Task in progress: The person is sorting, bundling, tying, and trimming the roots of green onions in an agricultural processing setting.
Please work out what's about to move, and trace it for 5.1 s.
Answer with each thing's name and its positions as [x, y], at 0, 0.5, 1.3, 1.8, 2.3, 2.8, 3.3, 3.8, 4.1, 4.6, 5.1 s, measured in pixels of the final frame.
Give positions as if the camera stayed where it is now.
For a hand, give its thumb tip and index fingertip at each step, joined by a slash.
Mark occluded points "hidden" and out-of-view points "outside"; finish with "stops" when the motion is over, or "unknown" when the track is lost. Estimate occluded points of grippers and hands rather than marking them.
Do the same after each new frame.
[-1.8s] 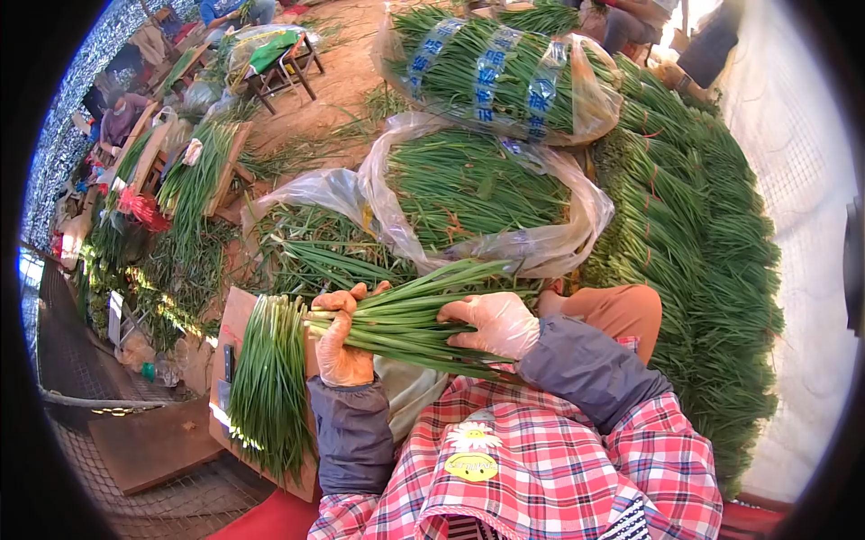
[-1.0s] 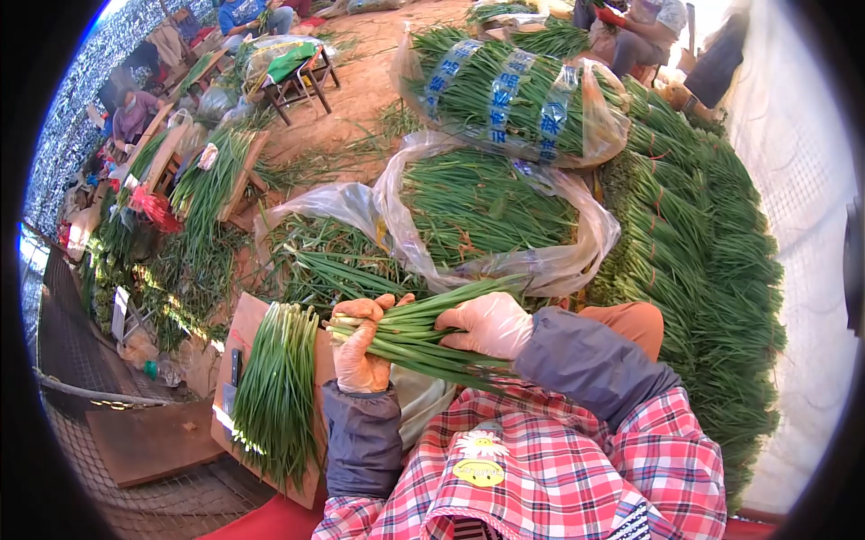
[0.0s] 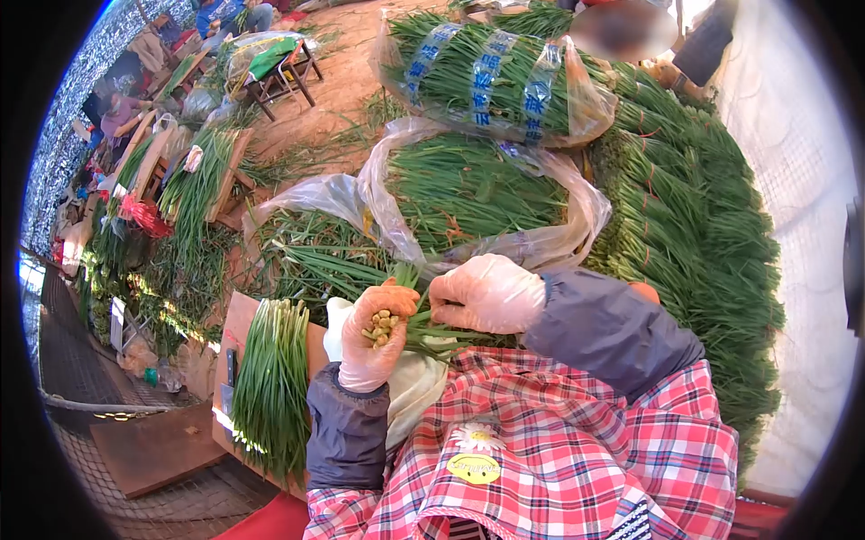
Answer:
small handful of green onions: [416, 321] [419, 316] [307, 283] [332, 280] [362, 257] [411, 248] [403, 275] [398, 267] [392, 272] [322, 250] [209, 412]
left hand: [405, 316]/[403, 310] [412, 333]/[411, 316] [215, 312]/[207, 310] [246, 305]/[238, 306] [402, 332]/[399, 335] [439, 397]/[448, 359] [432, 345]/[437, 329] [438, 345]/[441, 326] [428, 343]/[433, 325] [376, 360]/[315, 320] [284, 385]/[269, 369]
right hand: [437, 319]/[445, 305] [463, 314]/[471, 297] [451, 338]/[451, 322] [447, 273]/[430, 290] [449, 293]/[401, 327] [417, 293]/[397, 292] [424, 334]/[426, 312] [408, 268]/[408, 261] [463, 264]/[488, 263] [334, 317]/[335, 297] [236, 364]/[215, 356]

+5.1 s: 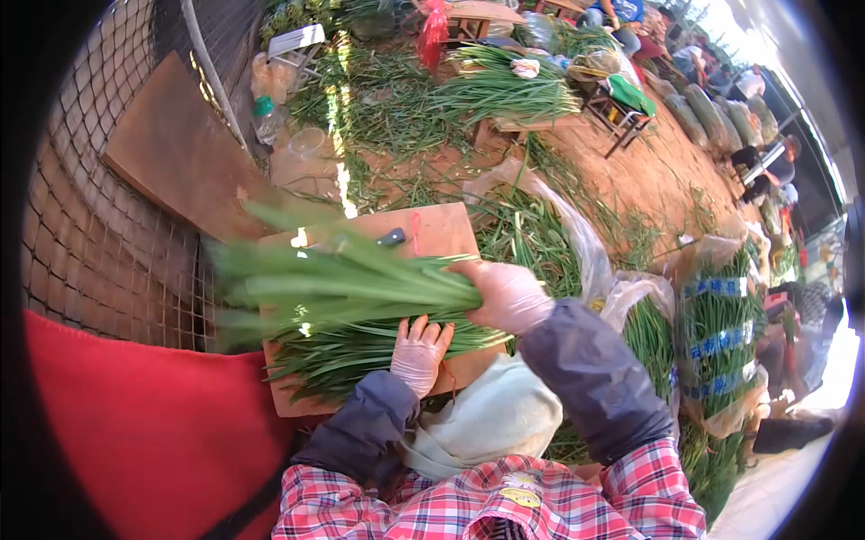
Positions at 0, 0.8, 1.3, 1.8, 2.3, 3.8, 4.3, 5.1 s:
large bundle of green onions: [358, 344] [390, 305] [410, 304] [410, 303] [411, 299] [418, 307] [418, 314] [430, 321]
red tying string: [415, 229] [415, 229] [415, 229] [415, 229] [415, 229] hidden [420, 243] [449, 260]
left hand: [440, 349]/[451, 324] [466, 354]/[456, 285] [464, 353]/[455, 282] [455, 365]/[463, 293] [441, 338]/[464, 288] [434, 257]/[436, 243] [428, 258]/[405, 245] [454, 266]/[451, 256]
right hand: [475, 312]/[460, 271] [504, 275]/[513, 233] [538, 292]/[537, 278] [481, 355]/[471, 345] [471, 361]/[469, 358] [467, 309]/[465, 299] [467, 313]/[466, 305] [469, 320]/[472, 314]

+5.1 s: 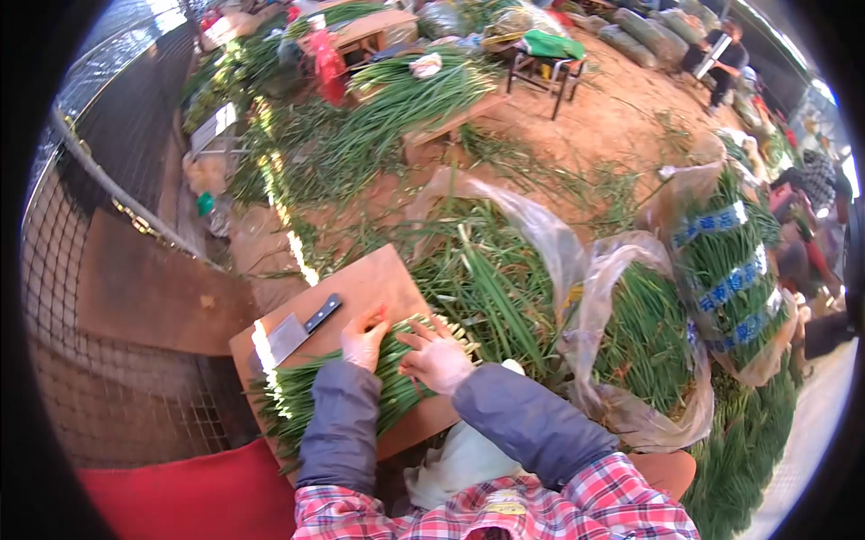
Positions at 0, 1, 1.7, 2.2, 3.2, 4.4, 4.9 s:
large bundle of green onions: [383, 381] [364, 389] [356, 391] [357, 397] [333, 319] [318, 315] [418, 352]
red tying string: [380, 317] [387, 342] [392, 365] [396, 379] hidden hidden hidden
left hand: [385, 322]/[381, 312] [381, 345]/[386, 339] [427, 413]/[424, 412] [420, 438]/[420, 423] [379, 379]/[394, 371] [349, 366]/[367, 364] [346, 379]/[335, 360]
right hand: [408, 376]/[411, 369] [385, 355]/[391, 359] [416, 360]/[392, 324] [382, 353]/[369, 303] [383, 399]/[381, 342] [370, 384]/[364, 380] [376, 442]/[379, 449]

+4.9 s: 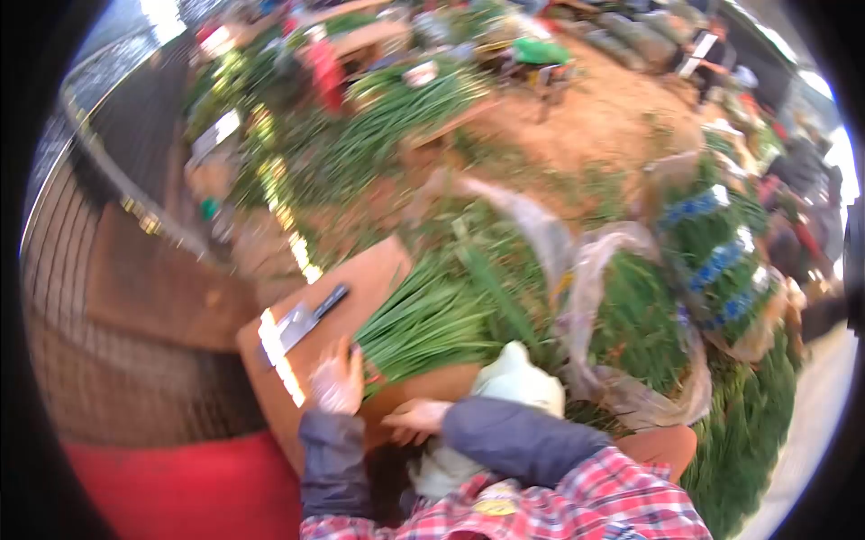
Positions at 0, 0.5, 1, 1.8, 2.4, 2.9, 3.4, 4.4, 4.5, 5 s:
large bundle of green onions: [422, 328] [402, 330] [401, 336] [431, 312] [433, 322] [440, 316] [433, 323] [396, 346] [408, 359] [462, 370]
red tying string: hidden [352, 366] [355, 374] [335, 319] [373, 377] [373, 377] [373, 377] [389, 443] [403, 454] [444, 476]
left hand: [354, 354]/[343, 339] [315, 375]/[299, 354] [362, 418]/[324, 352] [390, 390]/[362, 352] [393, 391]/[362, 350] [393, 393]/[364, 351] [394, 395]/[365, 356] [366, 394]/[370, 377] [377, 405]/[381, 386] [432, 419]/[430, 401]
right hand: [383, 419]/[386, 429] [380, 391]/[366, 371] [371, 391]/[370, 390] [343, 328]/[340, 319] [505, 292]/[497, 273] [536, 272]/[531, 276] [477, 275]/[470, 268] [570, 335]/[566, 333] [572, 330]/[566, 324] [484, 403]/[485, 393]

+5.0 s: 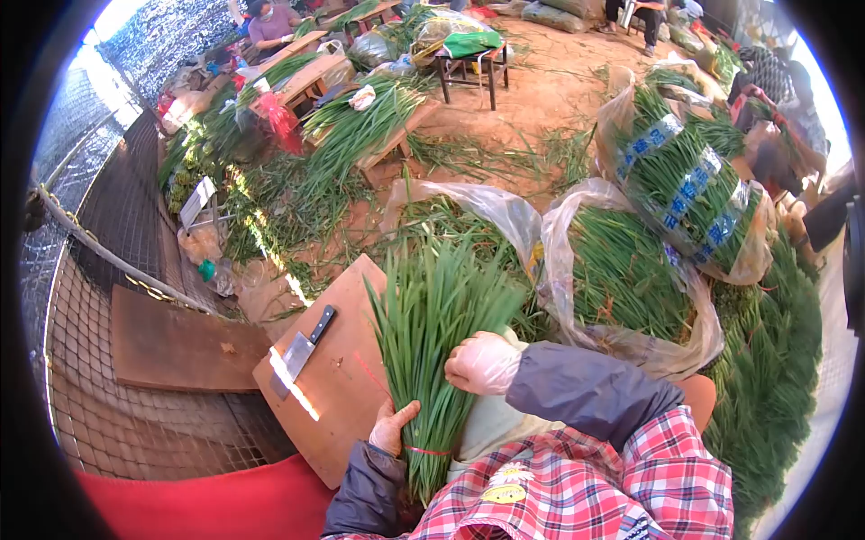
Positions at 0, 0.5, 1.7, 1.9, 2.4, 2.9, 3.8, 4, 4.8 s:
large bundle of green onions: [432, 354] [455, 367] [469, 365] [469, 364] [467, 366] [481, 364] [487, 360] [491, 360] [505, 366]
red tying string: [427, 452] [440, 459] [447, 462] [447, 459] [450, 459] [459, 457] [473, 457] [476, 458] hidden
left hand: [416, 404]/[415, 389] [433, 404]/[439, 395] [452, 415]/[447, 394] [448, 409]/[447, 393] [444, 410]/[445, 393] [470, 436]/[445, 379] [471, 390]/[464, 373] [474, 392]/[464, 374] [495, 419]/[463, 378]
right hand: [454, 379]/[456, 370] [482, 288]/[477, 285] [496, 244]/[503, 234] [505, 309]/[511, 288] [498, 319]/[497, 294] [550, 296]/[555, 296] [533, 352]/[537, 344] [529, 341]/[535, 330] [616, 308]/[612, 305]

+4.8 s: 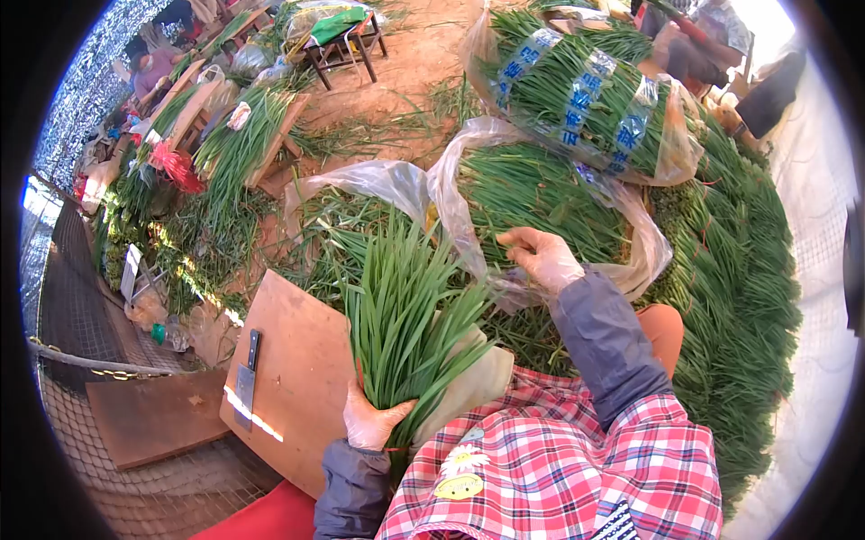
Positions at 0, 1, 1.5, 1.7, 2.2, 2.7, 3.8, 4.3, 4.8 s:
left hand: [410, 402]/[368, 368] [407, 400]/[371, 359] [414, 396]/[375, 357] [408, 390]/[375, 358] [420, 415]/[370, 354] [398, 391]/[377, 361] [389, 390]/[374, 366] [391, 390]/[377, 362] [396, 394]/[374, 356]
right hand: [512, 250]/[508, 247] [445, 371]/[448, 337] [445, 351]/[436, 337] [451, 353]/[447, 342] [448, 345]/[444, 344] [446, 331]/[452, 326] [483, 278]/[479, 267] [432, 343]/[436, 325] [483, 263]/[480, 254]

